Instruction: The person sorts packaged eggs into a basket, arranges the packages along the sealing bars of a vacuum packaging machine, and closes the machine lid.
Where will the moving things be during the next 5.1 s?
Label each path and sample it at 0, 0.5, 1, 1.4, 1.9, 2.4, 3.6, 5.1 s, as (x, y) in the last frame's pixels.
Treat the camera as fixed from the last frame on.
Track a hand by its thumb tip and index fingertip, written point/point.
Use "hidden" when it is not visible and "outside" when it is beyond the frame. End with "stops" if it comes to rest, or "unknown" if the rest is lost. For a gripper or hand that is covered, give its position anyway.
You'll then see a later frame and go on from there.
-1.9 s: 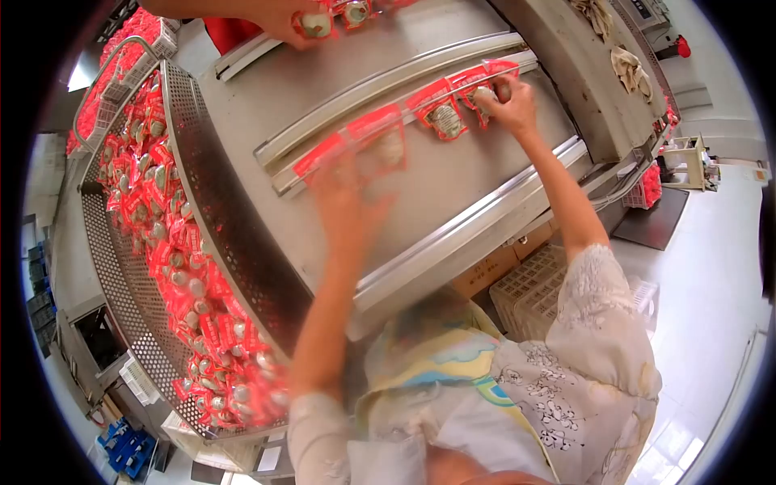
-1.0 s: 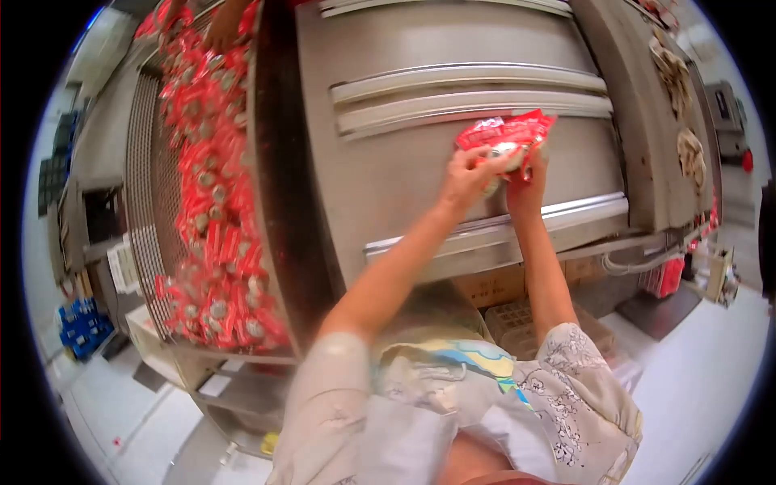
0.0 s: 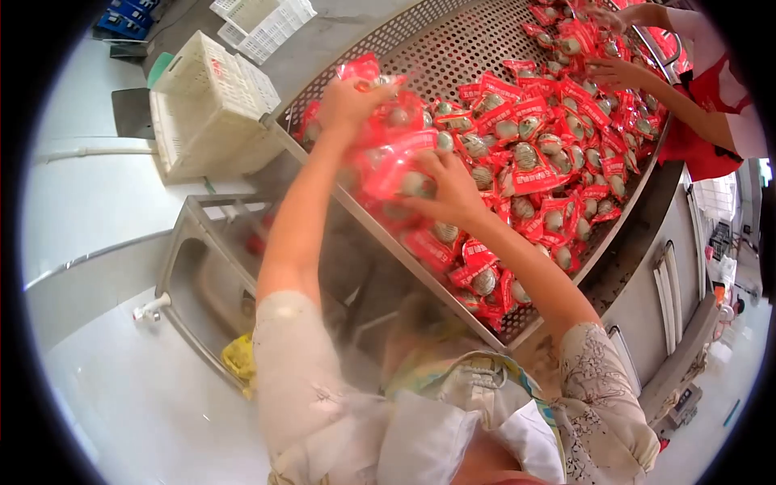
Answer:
left hand: (393, 93)/(366, 89) (381, 99)/(369, 75) (382, 102)/(382, 94) (590, 252)/(595, 236) (557, 440)/(563, 443) outside (486, 457)/(486, 454) (492, 455)/(492, 454)
right hand: (409, 203)/(418, 158) (407, 191)/(421, 147) (508, 313)/(519, 295) (555, 412)/(555, 407) (517, 467)/(517, 465) outside (462, 465)/(463, 464) (481, 461)/(478, 463)

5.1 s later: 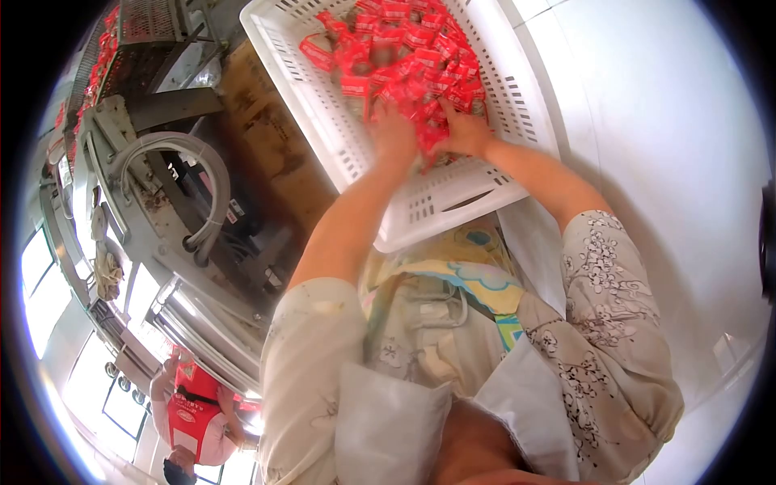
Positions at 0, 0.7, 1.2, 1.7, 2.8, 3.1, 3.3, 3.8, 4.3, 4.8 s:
bunch of unsealed red egg packets: (429, 129) (425, 133) (438, 119) (231, 188) (203, 353) (201, 361) stops
red egg packet: hidden hidden hidden hidden hidden hidden (210, 383) (215, 381) (255, 403) (259, 402)
left hand: (403, 132)/(402, 123) (408, 132)/(406, 109) (417, 120)/(418, 110) (193, 285)/(184, 282) (205, 380)/(206, 381) (200, 390)/(200, 392) (213, 398)/(210, 395) (217, 392)/(219, 391) (257, 419)/(257, 415) (260, 412)/(257, 408)
right hand: (434, 152)/(444, 102) (425, 148)/(421, 126) (445, 124)/(439, 110) (203, 281)/(181, 279) (194, 380)/(185, 374) (177, 378)/(169, 369) (211, 404)/(202, 406) (235, 406)/(231, 409) (250, 407)/(249, 402) (253, 410)/(254, 407)

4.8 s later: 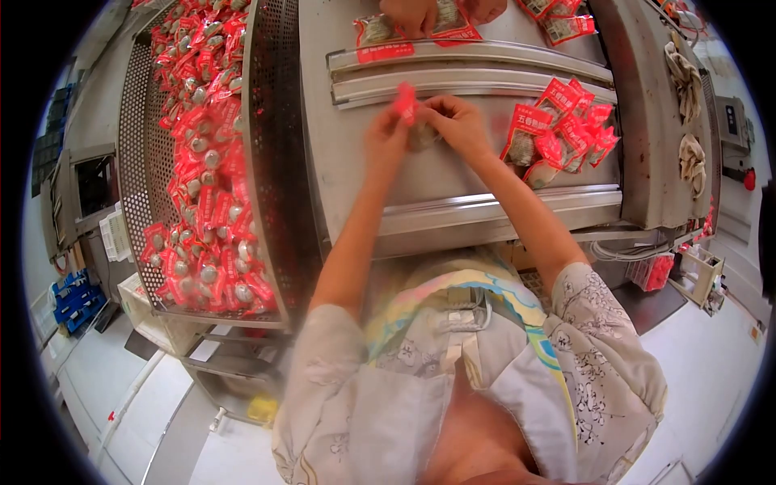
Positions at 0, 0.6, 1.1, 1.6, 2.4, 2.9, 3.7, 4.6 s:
red egg packet: (415, 119) (386, 129) (393, 117) (383, 108) (383, 107) (383, 107) (383, 107) (397, 103)
red egg packet: (525, 136) (525, 136) (525, 136) (525, 136) (470, 132) (462, 136) (453, 103) (442, 104)
left hand: (402, 114)/(408, 110) (362, 135)/(364, 138) (366, 117)/(365, 124) (356, 110)/(346, 114) (461, 125)/(456, 125) (440, 130)/(437, 139) (472, 141)/(475, 114) (405, 77)/(399, 68)
right hand: (422, 109)/(420, 109) (405, 114)/(413, 121) (412, 105)/(418, 111) (403, 79)/(413, 73) (490, 126)/(486, 126) (473, 112)/(477, 121) (493, 88)/(495, 94) (537, 150)/(549, 150)

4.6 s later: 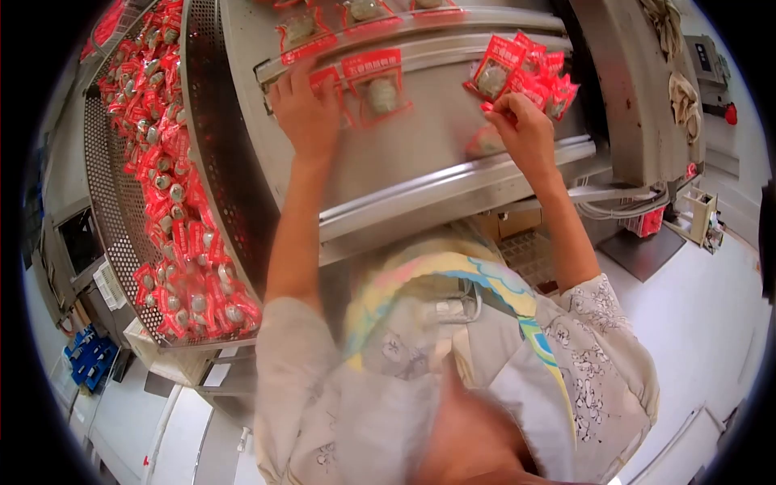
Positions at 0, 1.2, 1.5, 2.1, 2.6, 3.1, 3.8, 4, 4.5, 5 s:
red egg packet: (490, 133) (367, 180) (345, 174) (347, 187) (347, 192) stops
red egg packet: hidden hidden hidden hidden hidden (469, 133) (427, 149) (402, 148) stops
left hand: (327, 71)/(317, 64) (350, 204)/(343, 204) (326, 204)/(317, 202) (333, 207)/(317, 197) (355, 229)/(355, 218) (446, 137)/(458, 148) (416, 178)/(407, 158) (391, 180)/(378, 148) (386, 183)/(371, 144) (378, 174)/(359, 144)
right hand: (487, 115)/(500, 112) (388, 191)/(401, 195) (369, 182)/(383, 179) (373, 193)/(380, 186) (514, 52)/(530, 45) (477, 142)/(487, 142) (449, 165)/(459, 170) (424, 162)/(437, 159) (426, 171)/(433, 160) (432, 165)/(434, 157)

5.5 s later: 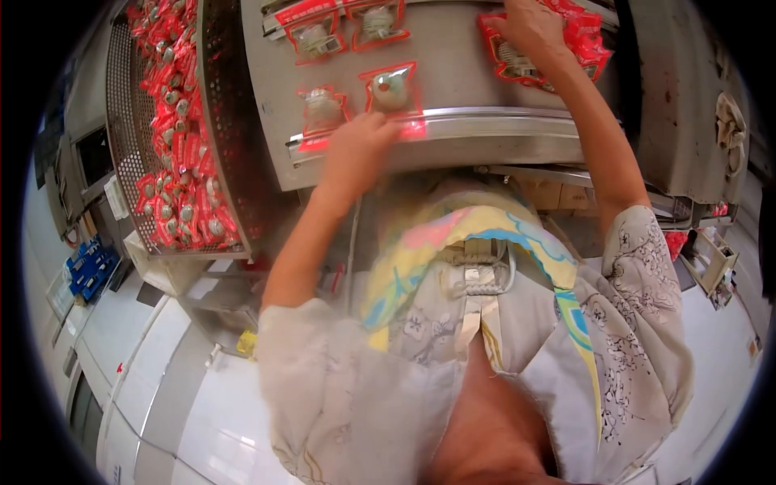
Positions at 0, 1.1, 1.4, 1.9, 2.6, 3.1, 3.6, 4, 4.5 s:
red egg packet: hidden (495, 94) (482, 82) (458, 81) (458, 95) (471, 92) (464, 97) stops
red egg packet: hidden (556, 62) (556, 62) (556, 62) (556, 62) (556, 64) (551, 62) (488, 37) (460, 31)
left hand: (383, 142)/(388, 135) (486, 77)/(486, 84) (470, 96)/(461, 80) (437, 107)/(430, 63) (432, 98)/(426, 72) (495, 130)/(493, 111) (549, 54)/(545, 52) (472, 24)/(469, 26) (426, 24)/(432, 32)
right hand: (496, 11)/(505, 6) (520, 92)/(524, 111) (508, 97)/(515, 102) (486, 105)/(488, 91) (491, 98)/(499, 99) (566, 69)/(573, 60) (579, 79)/(584, 68) (515, 24)/(507, 28) (474, 13)/(481, 24)

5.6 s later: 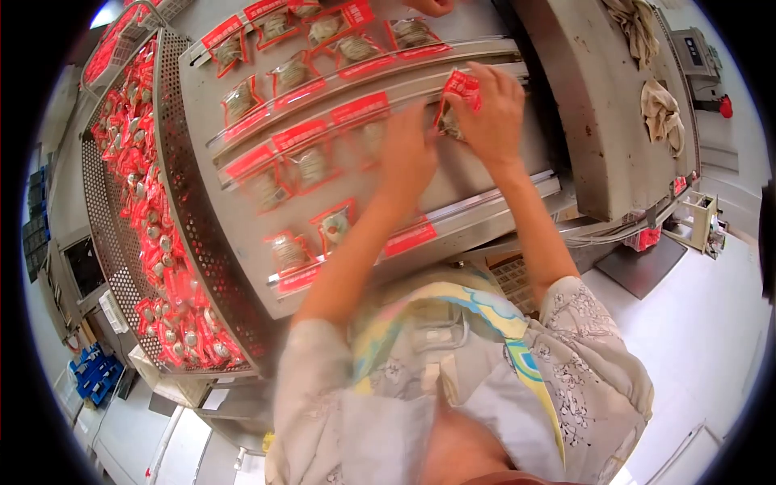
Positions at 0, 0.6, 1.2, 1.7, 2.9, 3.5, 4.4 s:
bunch of unsealed red egg packets: (470, 107) (489, 158) stops
red egg packet: (456, 103) (455, 117) (443, 126) (437, 119) (434, 110) stops
red egg packet: hidden (489, 148) (479, 149) (479, 149) (499, 138) (498, 113) (481, 95)
left hand: (430, 133)/(424, 103) (450, 110)/(438, 108) (427, 121)/(430, 128) (416, 120)/(410, 121) (487, 140)/(475, 118) (495, 116)/(490, 113) (491, 118)/(466, 107)
right hand: (445, 96)/(470, 61) (487, 117)/(487, 117) (456, 113)/(461, 121) (448, 99)/(450, 110) (512, 130)/(512, 129) (525, 110)/(521, 113) (497, 88)/(497, 95)

